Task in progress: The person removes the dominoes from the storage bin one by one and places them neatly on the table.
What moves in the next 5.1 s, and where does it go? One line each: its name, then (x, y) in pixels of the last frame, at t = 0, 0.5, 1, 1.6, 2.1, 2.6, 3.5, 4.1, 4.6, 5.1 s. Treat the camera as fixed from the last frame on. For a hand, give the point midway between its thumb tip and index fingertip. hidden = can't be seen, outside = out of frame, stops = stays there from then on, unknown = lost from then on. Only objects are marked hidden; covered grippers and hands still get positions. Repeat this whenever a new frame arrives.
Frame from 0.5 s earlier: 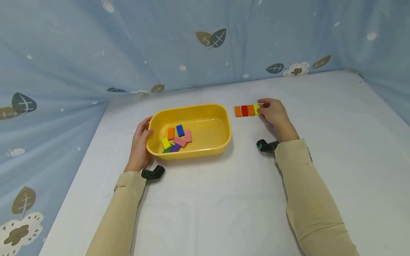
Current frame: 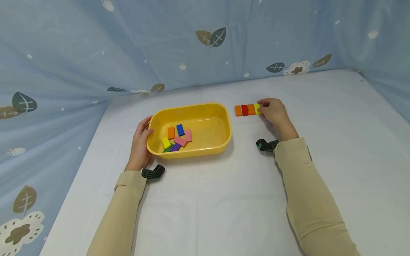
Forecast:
right hand: (259, 105) (260, 101) (248, 88) (213, 97) (192, 129) (179, 142) (182, 144) (183, 147) stops

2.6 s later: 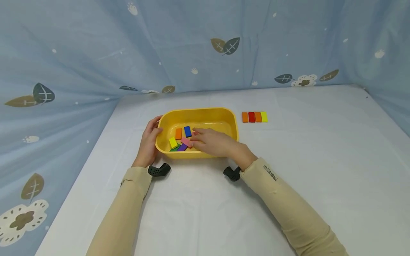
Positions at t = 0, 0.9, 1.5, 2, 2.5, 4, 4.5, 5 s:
pink domino: (195, 136) hidden hidden hidden hidden (246, 103) (264, 105) (275, 112)
right hand: (189, 142) (191, 145) (192, 148) (194, 150) (194, 148) (241, 101) (264, 99) (276, 107)

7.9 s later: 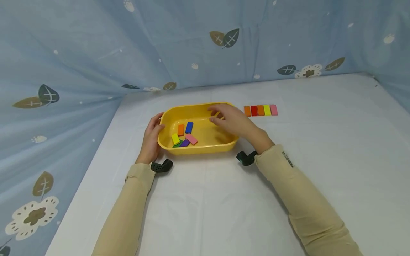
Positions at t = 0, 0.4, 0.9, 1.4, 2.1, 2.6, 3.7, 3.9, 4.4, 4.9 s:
purple domino: (185, 144) (185, 144) (182, 143) hidden hidden hidden (209, 116) (220, 105) (239, 92) (239, 107)
right hand: (208, 115) (192, 131) (177, 145) (180, 154) (179, 153) (179, 152) (204, 113) (215, 100) (237, 90) (239, 105)

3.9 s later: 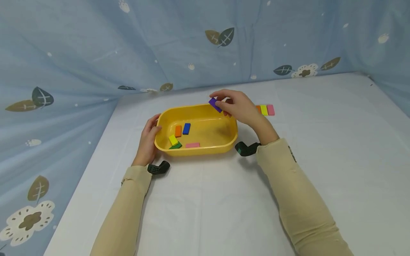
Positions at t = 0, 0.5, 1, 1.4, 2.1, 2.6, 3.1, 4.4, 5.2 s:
purple domino: (216, 105) (235, 93) (236, 107) (237, 110) (237, 112) (238, 111) hidden (239, 110) (239, 110)
right hand: (211, 101) (233, 90) (235, 105) (235, 109) (236, 111) (237, 110) (231, 102) (191, 127) (190, 149)

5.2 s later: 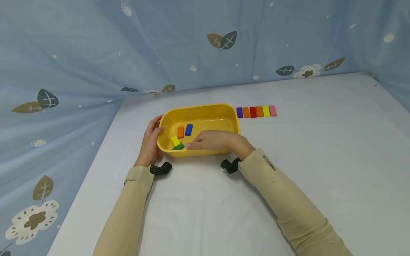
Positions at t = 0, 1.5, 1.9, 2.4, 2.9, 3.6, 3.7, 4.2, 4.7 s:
pink domino: (189, 144) (233, 104) (251, 101) (268, 102) (279, 105) (279, 110) stops
right hand: (190, 151) (230, 100) (250, 95) (270, 94) (283, 99) (283, 102) (282, 103) (285, 99) (265, 84)

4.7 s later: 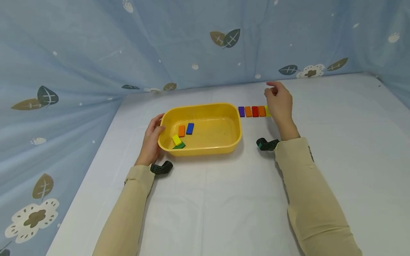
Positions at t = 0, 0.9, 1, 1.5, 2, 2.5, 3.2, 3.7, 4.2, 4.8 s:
green domino: (179, 146) (179, 146) (179, 146) (179, 146) hidden hidden hidden (184, 129) (216, 121) (267, 101)
right hand: (268, 84) (198, 106) (192, 112) (174, 137) (173, 143) (174, 151) (177, 155) (180, 131) (213, 122) (267, 95)

